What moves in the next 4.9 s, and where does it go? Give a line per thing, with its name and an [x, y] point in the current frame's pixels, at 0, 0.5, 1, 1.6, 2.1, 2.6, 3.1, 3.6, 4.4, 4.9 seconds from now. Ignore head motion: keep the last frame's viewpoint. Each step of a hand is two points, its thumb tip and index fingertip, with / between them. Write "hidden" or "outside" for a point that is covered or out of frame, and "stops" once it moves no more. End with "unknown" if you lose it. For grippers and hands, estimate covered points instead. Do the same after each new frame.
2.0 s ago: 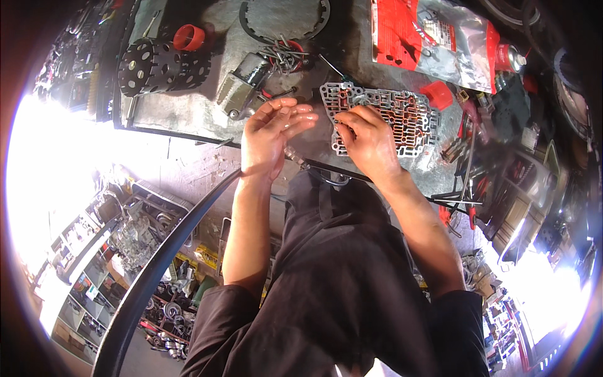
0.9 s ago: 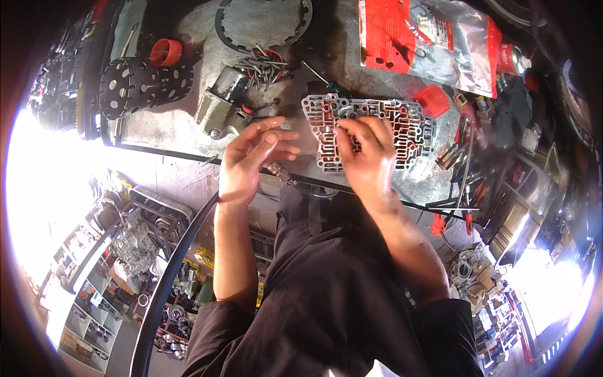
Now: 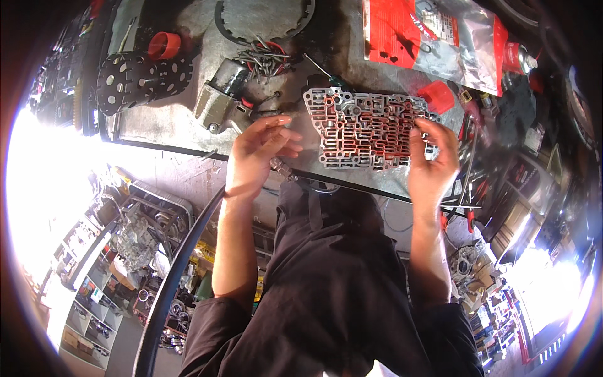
silver valve body plate with maze-like channels: [371, 129] [371, 129] [436, 151] [461, 175] [452, 172] [449, 172] [448, 172] [437, 166] [385, 139] [324, 142]
left hand: [285, 133]/[290, 119] [324, 129]/[321, 125] [373, 125]/[368, 96] [405, 153]/[406, 120] [404, 159]/[398, 132] [395, 154]/[390, 126] [385, 155]/[386, 125] [366, 149]/[369, 122] [319, 131]/[322, 118] [248, 152]/[256, 132]
right hand: [414, 131]/[423, 120] [421, 126]/[421, 122] [471, 172]/[472, 162] [490, 188]/[490, 179] [486, 180]/[479, 172] [487, 179]/[480, 172] [492, 182]/[489, 173] [493, 182]/[487, 175] [450, 149]/[442, 139] [392, 151]/[391, 137]

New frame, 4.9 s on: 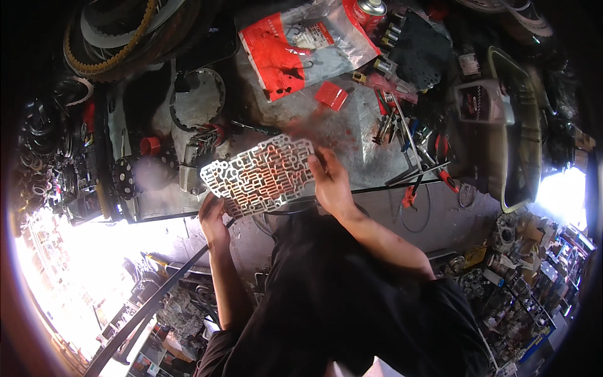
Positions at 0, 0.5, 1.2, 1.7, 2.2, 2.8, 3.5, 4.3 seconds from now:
silver valve body plate with maze-like channels: [260, 174] [290, 165] [315, 146] [314, 145] [315, 144] [307, 148] stops
left hand: [220, 200]/[223, 186] [251, 190]/[252, 182] [276, 159]/[278, 150] [273, 158]/[274, 153] [274, 156]/[275, 151] [268, 162]/[269, 154] [273, 177]/[271, 161] [273, 164]/[261, 146]
right hand: [311, 158]/[312, 148] [344, 139]/[340, 134] [372, 135]/[370, 130] [365, 134]/[369, 126] [366, 132]/[371, 124] [361, 132]/[363, 124] [369, 149]/[374, 139] [366, 147]/[370, 137]

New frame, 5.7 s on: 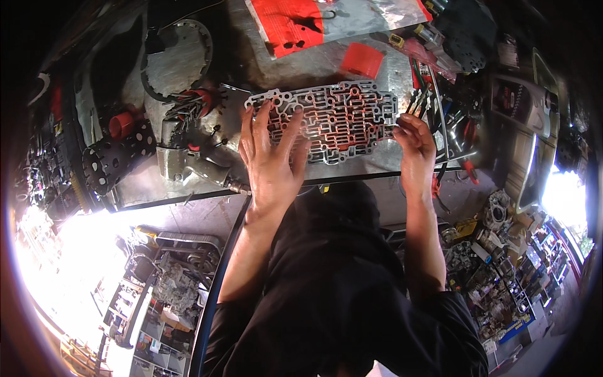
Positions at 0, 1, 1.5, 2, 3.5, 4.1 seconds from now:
black-topped valve body assembly with solenoids: [462, 36] [462, 36] [462, 36] [465, 25] [490, 42] [528, 54]
left hand: [303, 144]/[303, 114] [256, 148]/[240, 130] [283, 175]/[259, 159] [291, 198]/[268, 187] [284, 203]/[267, 190] [282, 197]/[270, 187]
right hand: [397, 132]/[401, 115] [444, 70]/[469, 50] [418, 39]/[420, 14] [425, 41]/[427, 10] [467, 41]/outside [501, 36]/[488, 4]

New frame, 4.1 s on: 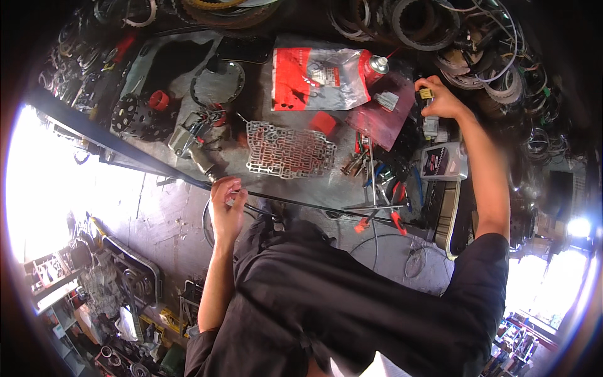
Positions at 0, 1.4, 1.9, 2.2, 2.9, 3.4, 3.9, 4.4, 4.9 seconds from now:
black-topped valve body assembly with solenoids: [433, 111] [334, 138] [261, 140] [253, 147] [259, 134] [261, 137] [262, 137] [256, 135] [246, 134]
left hand: [243, 193]/[239, 181] [318, 112]/[324, 120] [256, 145]/[254, 144] [262, 160]/[256, 157] [270, 162]/[254, 146] [272, 163]/[255, 148] [273, 163]/[256, 148] [267, 160]/[252, 146] [270, 165]/[254, 144]
right hand: [426, 112]/[418, 90] [427, 187]/[436, 130] [351, 128]/[353, 123] [351, 129]/[355, 125] [365, 129]/[364, 126] [365, 128]/[363, 124] [365, 127]/[364, 123] [360, 124]/[361, 116] [352, 123]/[353, 119]

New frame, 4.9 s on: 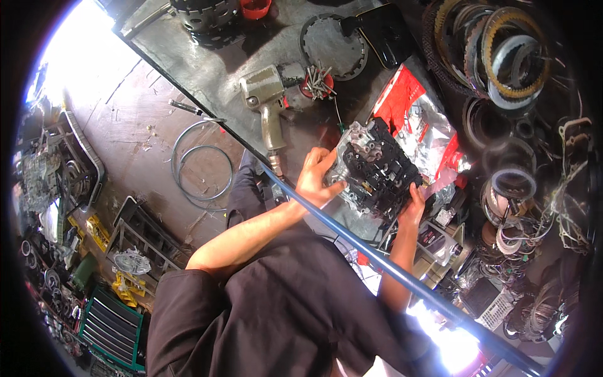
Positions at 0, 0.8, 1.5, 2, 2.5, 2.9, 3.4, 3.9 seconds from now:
black-topped valve body assembly with solenoids: [374, 170] [369, 168] [360, 170] [363, 173] stops
left hand: [342, 184]/[338, 150] [320, 188]/[332, 144] [309, 195]/[321, 149] [318, 198]/[327, 150] [321, 198]/[332, 150] [316, 196]/[327, 149] [311, 194]/[323, 152] [310, 196]/[325, 152]
right hand: [412, 183]/[411, 176] [404, 174]/[400, 170] [403, 178]/[395, 175] [407, 182]/[405, 176] [410, 182]/[407, 181] [409, 180]/[404, 179] [411, 178]/[402, 174] [411, 181]/[400, 177]

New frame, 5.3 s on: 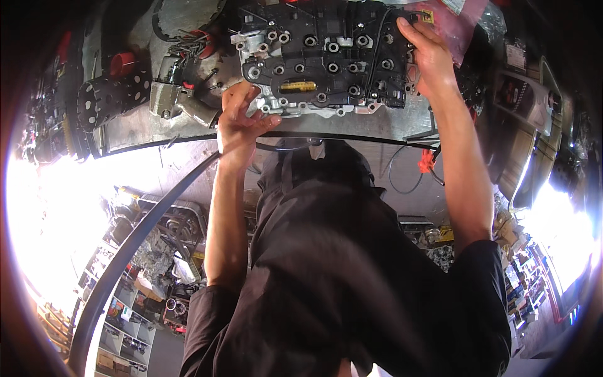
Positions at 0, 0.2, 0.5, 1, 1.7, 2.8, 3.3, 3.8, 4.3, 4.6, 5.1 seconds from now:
left hand: [280, 124]/[257, 82] [280, 122]/[257, 80] [277, 119]/[256, 78] [273, 118]/[255, 79] [270, 116]/[254, 84] [271, 115]/[255, 77] [272, 114]/[257, 75] [273, 114]/[254, 75] [283, 123]/[263, 82] [287, 123]/[265, 84] [290, 122]/[269, 81]
right hand: [400, 21]/[405, 22] [400, 22]/[405, 22] [404, 24]/[401, 23] [397, 22]/[396, 27] [401, 27]/[396, 31] [406, 45]/[404, 40] [410, 47]/[405, 40] [408, 46]/[406, 43] [405, 46]/[403, 36] [409, 49]/[405, 39] [418, 48]/[410, 41]

